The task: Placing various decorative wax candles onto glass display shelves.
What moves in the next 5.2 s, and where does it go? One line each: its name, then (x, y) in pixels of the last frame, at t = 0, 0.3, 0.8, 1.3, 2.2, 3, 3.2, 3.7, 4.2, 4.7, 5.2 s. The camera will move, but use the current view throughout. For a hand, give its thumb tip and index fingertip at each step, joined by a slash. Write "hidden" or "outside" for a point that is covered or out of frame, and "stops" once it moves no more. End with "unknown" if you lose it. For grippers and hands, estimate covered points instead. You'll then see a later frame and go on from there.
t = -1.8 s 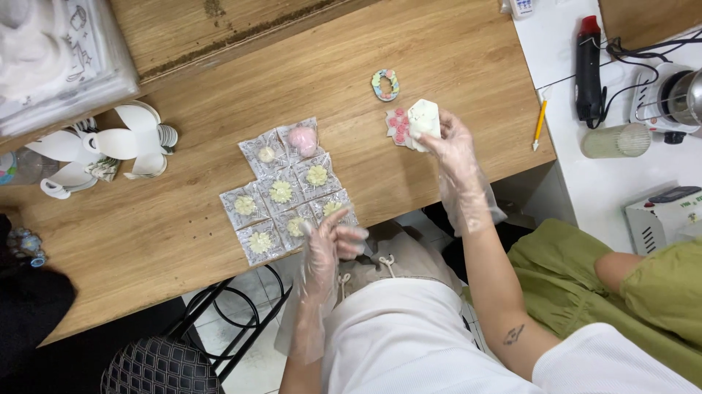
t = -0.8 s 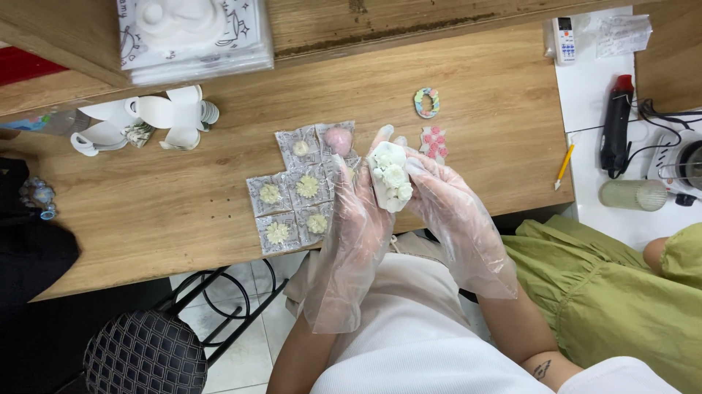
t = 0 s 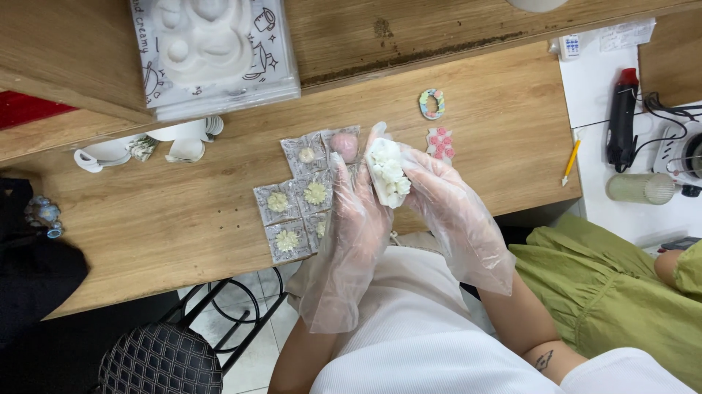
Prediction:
white hexagonal floral wax candle: (387, 173) (371, 183) (365, 192) (356, 202) (353, 202) (375, 215) (391, 220) (422, 237) (411, 276) outside outside
left hand: (326, 158)/(379, 131) (320, 162)/(363, 136) (316, 174)/(362, 149) (309, 185)/(353, 163) (306, 186)/(350, 165) (326, 202)/(372, 175) (341, 206)/(387, 178) (379, 224)/(416, 193) (397, 248)/(434, 236) (451, 374)/outside outside
right hand: (407, 165)/(382, 147) (407, 166)/(390, 153) (455, 143)/(482, 131) (429, 155)/(456, 138) (426, 152)/(451, 138) (434, 155)/(466, 134) (450, 149)/(484, 127) (480, 151)/(491, 145) (489, 218)/(492, 218) outside outside

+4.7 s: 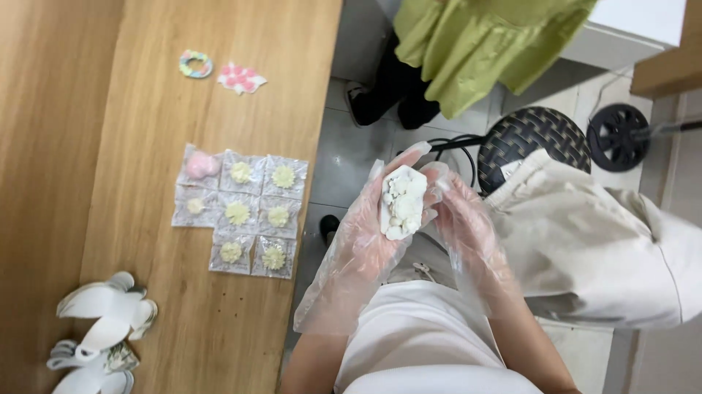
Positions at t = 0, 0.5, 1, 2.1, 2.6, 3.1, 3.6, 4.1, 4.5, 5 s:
white hexagonal floral wax candle: (403, 202) outside outside outside outside outside outside outside outside outside
left hand: (376, 169)/(418, 153) outside outside outside outside outside outside outside outside outside
right hand: (449, 187)/(434, 174) outside outside outside outside outside outside outside outside outside

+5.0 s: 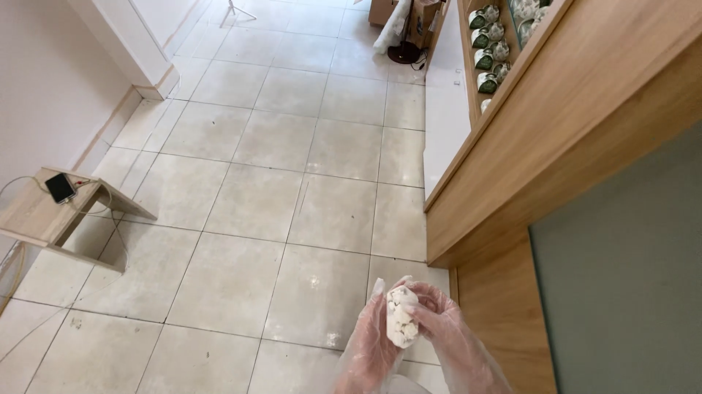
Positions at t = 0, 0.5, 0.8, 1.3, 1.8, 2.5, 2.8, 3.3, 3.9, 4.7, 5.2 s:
white hexagonal floral wax candle: (401, 316) (395, 151) (393, 80) (418, 3) outside outside outside outside outside outside outside
left hand: (375, 289)/(406, 281) (373, 136)/(395, 140) (374, 58)/(397, 67) (407, 1)/(424, 12) outside/(460, 5) outside outside outside outside outside outside
right hand: (410, 305)/(408, 289) (400, 151)/(404, 145) (392, 89)/(405, 84) (412, 3)/outside outside outside outside outside outside outside outside

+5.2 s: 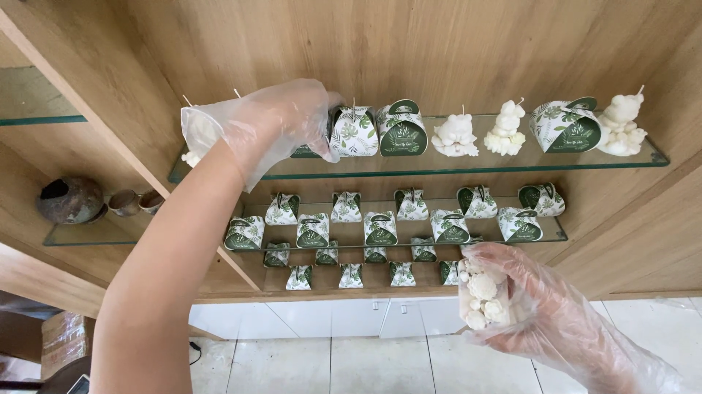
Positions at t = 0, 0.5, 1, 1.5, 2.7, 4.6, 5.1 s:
white hexagonal floral wax candle: (484, 294) (486, 293) (499, 283) outside outside outside outside
left hand: (326, 159)/(330, 113) (327, 161)/(332, 118) (307, 160)/(332, 90) (330, 326)/(355, 227) (304, 326)/(337, 272) unknown
right hand: (478, 340)/(472, 263) (478, 335)/(474, 260) (493, 330)/(489, 249) (475, 36)/outside outside outside outside

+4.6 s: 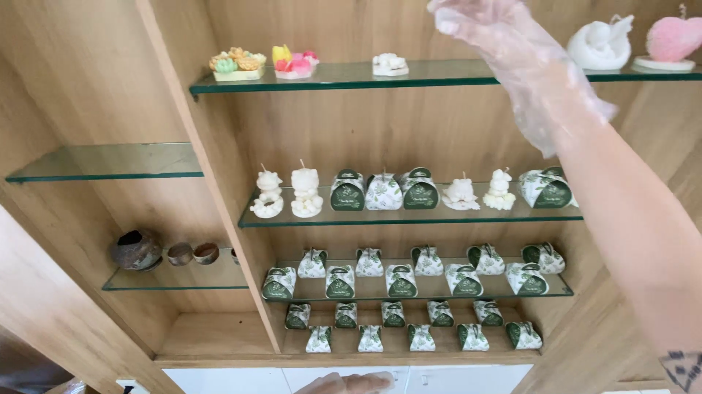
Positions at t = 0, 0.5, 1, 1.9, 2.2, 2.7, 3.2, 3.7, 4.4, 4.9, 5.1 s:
right hand: (437, 27)/(442, 0) outside outside outside outside outside unknown

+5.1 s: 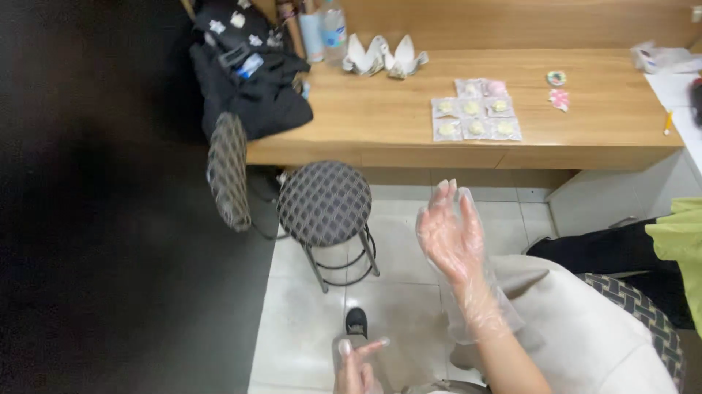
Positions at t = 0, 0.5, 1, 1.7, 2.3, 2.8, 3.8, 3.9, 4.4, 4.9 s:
left hand: (344, 342)/(380, 348) (336, 181)/(363, 207) (449, 117)/(467, 147) (547, 76)/(552, 102) (531, 83)/(538, 101) (537, 98)/(539, 113) (548, 84)/(545, 100) (548, 83)/(545, 100) (540, 90)/(539, 104) (542, 86)/(554, 96)
right hand: (467, 196)/(459, 184) (538, 156)/(533, 145) (677, 113)/(680, 101) (669, 113)/(658, 108) (614, 61)/(600, 75) (605, 55)/(589, 69) (600, 48)/(589, 63) (597, 51)/(587, 65) (586, 74)/(580, 77) (588, 61)/(578, 66)

